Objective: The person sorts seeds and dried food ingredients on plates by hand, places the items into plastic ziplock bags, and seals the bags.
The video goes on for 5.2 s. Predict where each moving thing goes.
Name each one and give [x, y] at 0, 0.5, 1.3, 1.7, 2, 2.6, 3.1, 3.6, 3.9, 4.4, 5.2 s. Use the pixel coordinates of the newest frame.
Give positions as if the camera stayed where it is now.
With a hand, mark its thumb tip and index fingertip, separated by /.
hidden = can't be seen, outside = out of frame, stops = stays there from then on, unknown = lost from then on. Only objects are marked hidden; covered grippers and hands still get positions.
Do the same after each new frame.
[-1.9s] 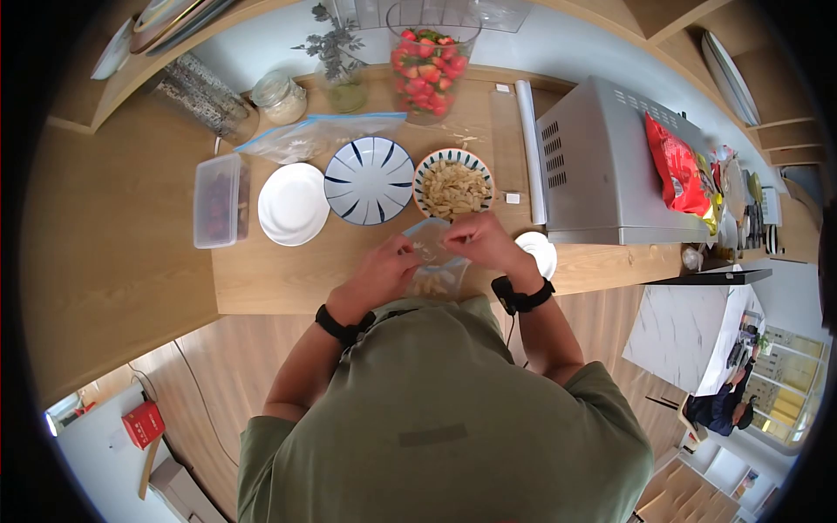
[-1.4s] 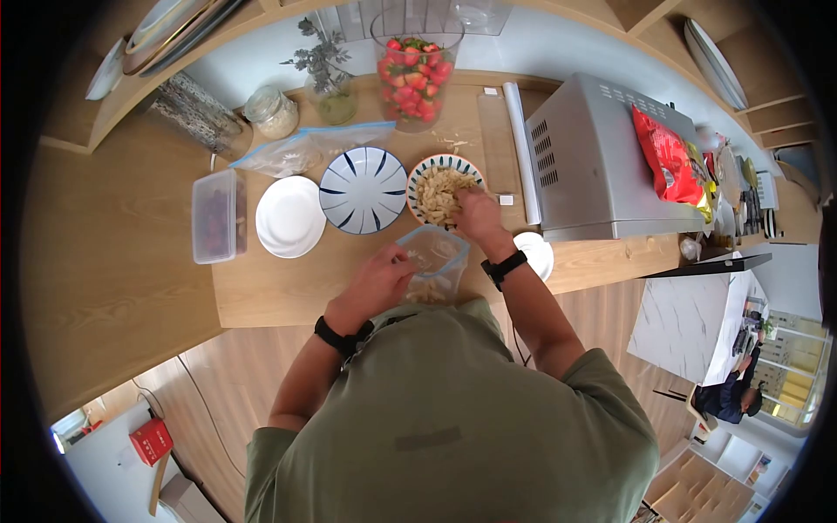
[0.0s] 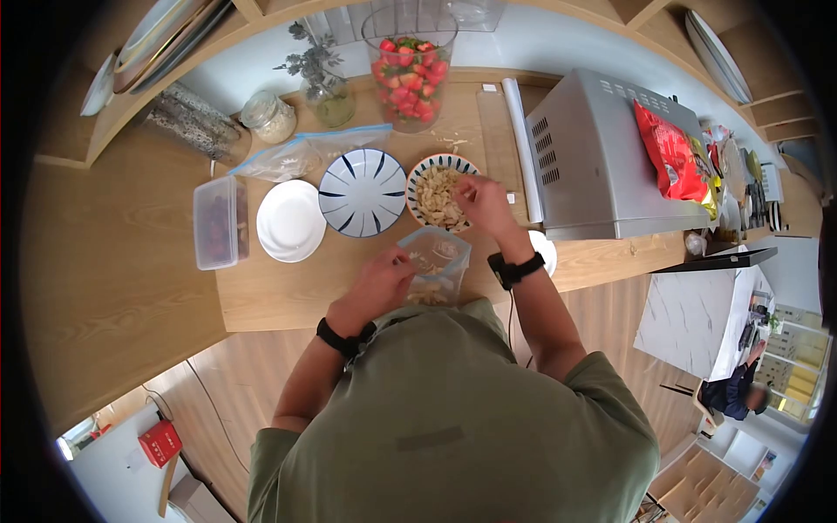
right hand: [454, 203]/[452, 191] [452, 187]/[451, 176] [449, 198]/[455, 191] [444, 197]/[450, 192] [448, 199]/[452, 196] [440, 204]/[444, 199] [455, 206]/[455, 206] [449, 221]/[451, 215] [454, 213]/[457, 209] [457, 202]/[460, 202] [436, 223]/[439, 216]

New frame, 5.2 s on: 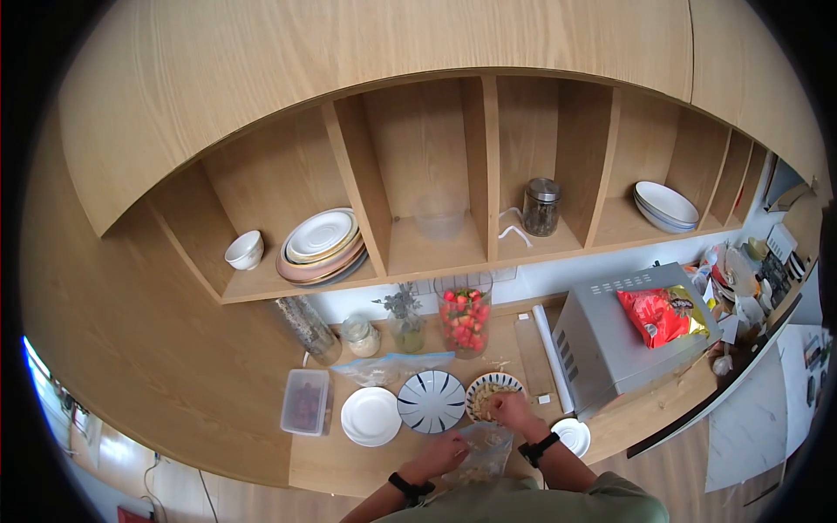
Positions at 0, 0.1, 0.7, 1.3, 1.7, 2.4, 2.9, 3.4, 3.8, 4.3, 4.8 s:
right hand: [487, 416]/[488, 412] [494, 407]/[499, 399] [499, 409]/[500, 408] [502, 400]/[504, 398] [480, 440]/[477, 439] [494, 412]/[500, 397] [500, 402]/[501, 403] [490, 441]/[487, 438] [489, 411]/[494, 404] [489, 412]/[494, 406] [495, 403]/[495, 403]

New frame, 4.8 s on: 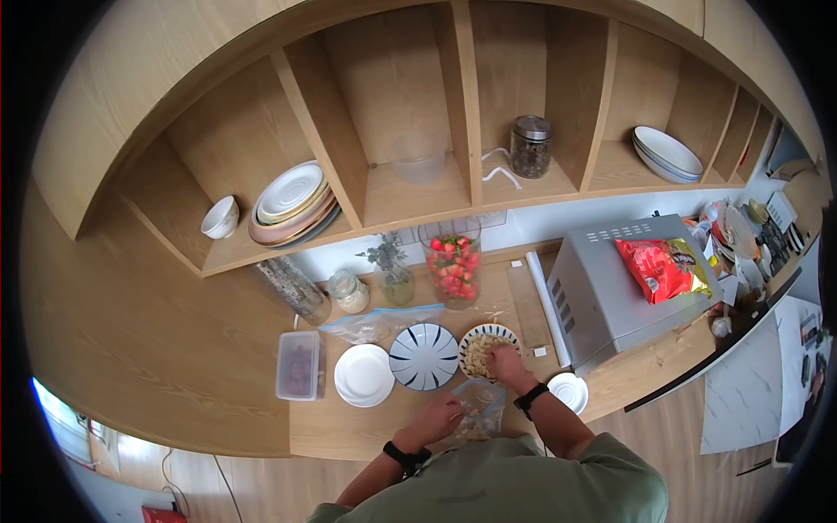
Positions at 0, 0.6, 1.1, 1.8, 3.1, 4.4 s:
right hand: [489, 357]/[489, 357] [480, 402]/[481, 399] [488, 366]/[489, 349] [489, 360]/[491, 360] [477, 399]/[474, 396] [494, 355]/[494, 356]

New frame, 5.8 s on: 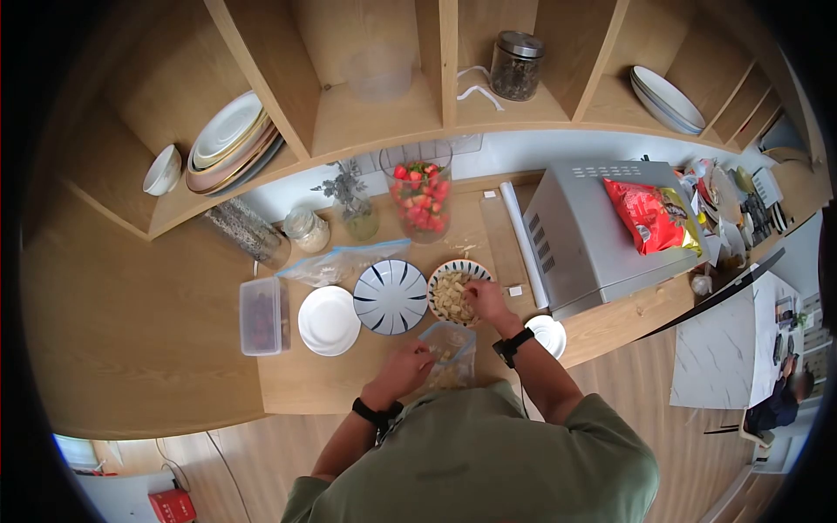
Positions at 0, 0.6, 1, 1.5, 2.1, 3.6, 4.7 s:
right hand: [465, 292]/[467, 291] [449, 321]/[451, 323] [451, 350]/[455, 347] [451, 302]/[454, 286] [462, 294]/[463, 292] [474, 306]/[476, 293] [463, 329]/[459, 326]

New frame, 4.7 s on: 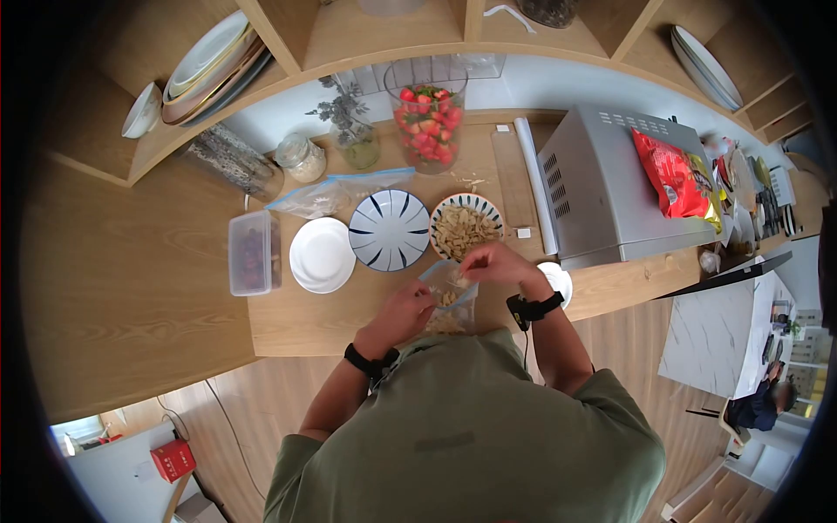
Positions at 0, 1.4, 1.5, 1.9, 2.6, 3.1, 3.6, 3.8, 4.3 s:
right hand: [468, 271]/[464, 267] [483, 224]/[481, 222] [484, 224]/[482, 222] [449, 283]/[445, 278] [471, 246]/[470, 236] [475, 236]/[475, 231] [465, 260]/[460, 253] [455, 289]/[450, 283] [458, 242]/[458, 228]

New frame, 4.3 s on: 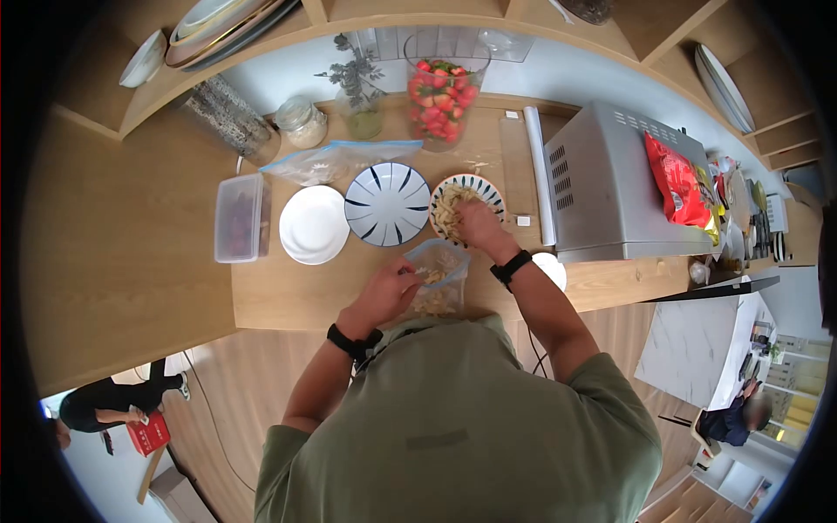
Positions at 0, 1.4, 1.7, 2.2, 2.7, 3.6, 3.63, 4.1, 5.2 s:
right hand: [458, 223]/[459, 208] [462, 227]/[465, 211] [467, 218]/[468, 211] [442, 271]/[442, 262] [459, 265]/[466, 258] [460, 218]/[462, 218] [462, 217]/[465, 217] [452, 258]/[451, 257] [475, 217]/[475, 216]

